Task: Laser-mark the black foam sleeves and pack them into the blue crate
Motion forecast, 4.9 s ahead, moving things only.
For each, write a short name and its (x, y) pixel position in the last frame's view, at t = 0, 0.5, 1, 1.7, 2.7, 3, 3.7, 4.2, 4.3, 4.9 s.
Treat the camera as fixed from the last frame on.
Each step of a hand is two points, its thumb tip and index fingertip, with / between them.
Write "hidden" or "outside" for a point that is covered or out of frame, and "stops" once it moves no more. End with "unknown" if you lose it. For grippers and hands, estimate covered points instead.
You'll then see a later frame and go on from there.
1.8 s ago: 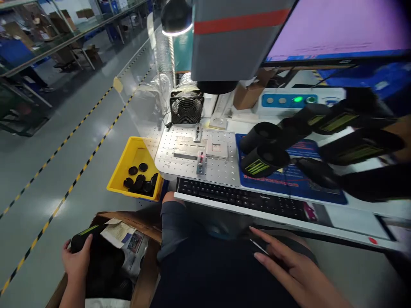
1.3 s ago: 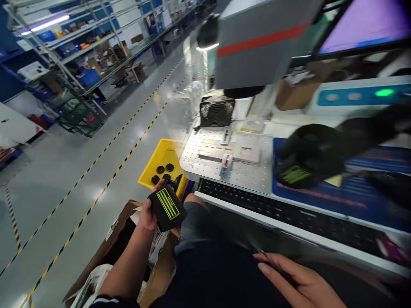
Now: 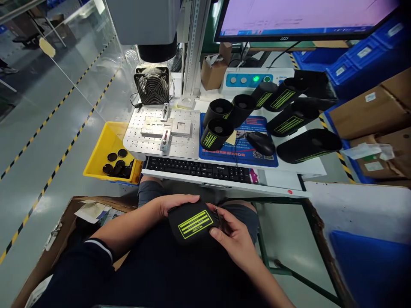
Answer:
black sleeve with yellow-green label: (193, 222) (191, 220) (201, 192) (203, 196) (205, 206) (205, 206) (196, 203) (202, 210) (204, 211) (206, 213)
thin metal pry tool: hidden hidden hidden hidden hidden (219, 242) (224, 204) (223, 214) (225, 216) (231, 219)
left hand: (198, 196)/(208, 214) (196, 193)/(206, 210) (188, 192)/(190, 168) (192, 207)/(188, 174) (196, 230)/(197, 177) (207, 231)/(208, 181) (201, 215)/(194, 187) (202, 228)/(200, 190) (205, 224)/(201, 191) (206, 207)/(210, 194)
right hand: (210, 227)/(207, 206) (208, 224)/(206, 204) (222, 210)/(212, 190) (226, 206)/(223, 187) (226, 202)/(217, 205) (225, 200)/(222, 218) (224, 201)/(212, 202) (229, 220)/(215, 206) (232, 221)/(217, 207) (238, 224)/(222, 210)

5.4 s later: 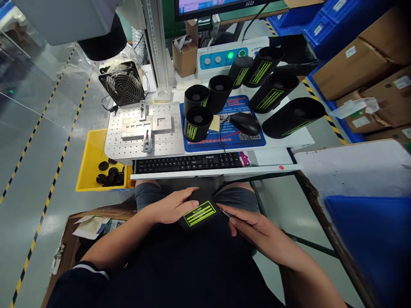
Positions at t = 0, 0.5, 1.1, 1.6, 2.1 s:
black sleeve with yellow-green label: (199, 211) (198, 212) (200, 210) (190, 205) (197, 203)
thin metal pry tool: (225, 213) (227, 217) (228, 217) (219, 204) (224, 201)
left hand: (198, 202)/(202, 191) (198, 202)/(205, 193) (205, 215)/(203, 190) (201, 202)/(197, 188) (208, 203)/(204, 186)
right hand: (230, 218)/(215, 205) (233, 220)/(217, 206) (230, 218)/(214, 199) (222, 206)/(210, 191) (228, 207)/(217, 190)

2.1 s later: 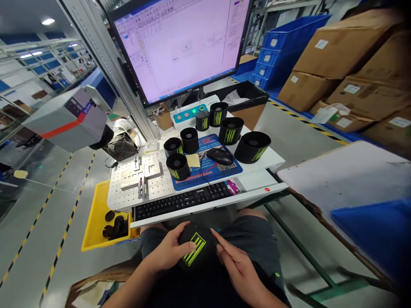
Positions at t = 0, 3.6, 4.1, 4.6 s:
black sleeve with yellow-green label: (195, 246) (168, 143) stops
thin metal pry tool: (216, 240) hidden hidden (200, 244)
left hand: (197, 246)/(196, 226) (124, 255)/(124, 255) outside unknown

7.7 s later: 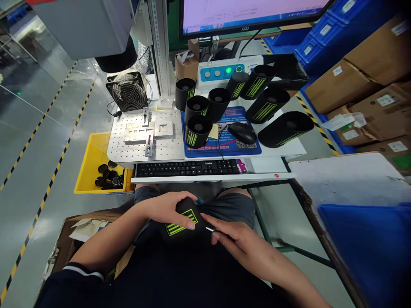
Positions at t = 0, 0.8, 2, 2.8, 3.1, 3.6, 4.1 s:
black sleeve with yellow-green label: (182, 222) (176, 217) (149, 208) (230, 205) (241, 220) (237, 217) (239, 216)
round black end cap: hidden (203, 188) (197, 205) (243, 179) (261, 181) (270, 179) (274, 179)
left hand: (195, 228)/(198, 200) (176, 213)/(184, 188) (129, 190)/(172, 188) (226, 221)/(214, 171) (230, 241)/(229, 191) (222, 236)/(223, 191) (223, 237)/(226, 188)
right hand: (216, 233)/(199, 212) (211, 207)/(207, 189) (213, 218)/(197, 205) (250, 195)/(238, 186) (268, 197)/(253, 184) (275, 199)/(265, 182) (278, 202)/(272, 183)

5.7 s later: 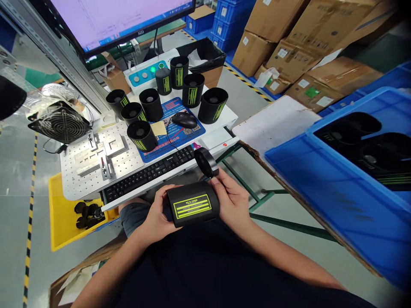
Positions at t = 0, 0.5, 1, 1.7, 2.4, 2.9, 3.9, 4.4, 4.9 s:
black sleeve with yellow-green label: (191, 204) (191, 204) (191, 204) (192, 204) (144, 222) (113, 258) (116, 235) (117, 229) (124, 238)
round black end cap: (206, 162) (206, 163) (206, 162) (206, 164) (172, 193) hidden hidden hidden hidden
left hand: (189, 225)/(174, 187) (189, 225)/(174, 187) (189, 226)/(174, 187) (191, 229)/(174, 188) (128, 237)/(149, 196) (89, 288)/(115, 234) unknown
right hand: (214, 179)/(210, 165) (213, 180)/(210, 165) (213, 180)/(210, 166) (214, 181)/(210, 166) (179, 204)/(175, 196) (151, 233)/(154, 231) (167, 138)/(168, 132) (169, 138)/(171, 133) (169, 135)/(172, 135)

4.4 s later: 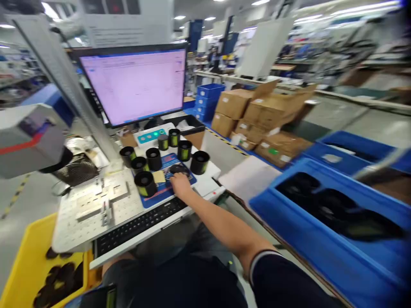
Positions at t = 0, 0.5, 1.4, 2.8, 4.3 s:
black sleeve with yellow-green label: (101, 298) outside (134, 286) (112, 197) hidden
left hand: (95, 277)/(103, 267) outside/(116, 296) (106, 298)/(102, 270) outside outside
right hand: (168, 186)/(170, 181) (168, 183)/(170, 183) (137, 280)/(139, 269) (115, 206)/(110, 187) unknown

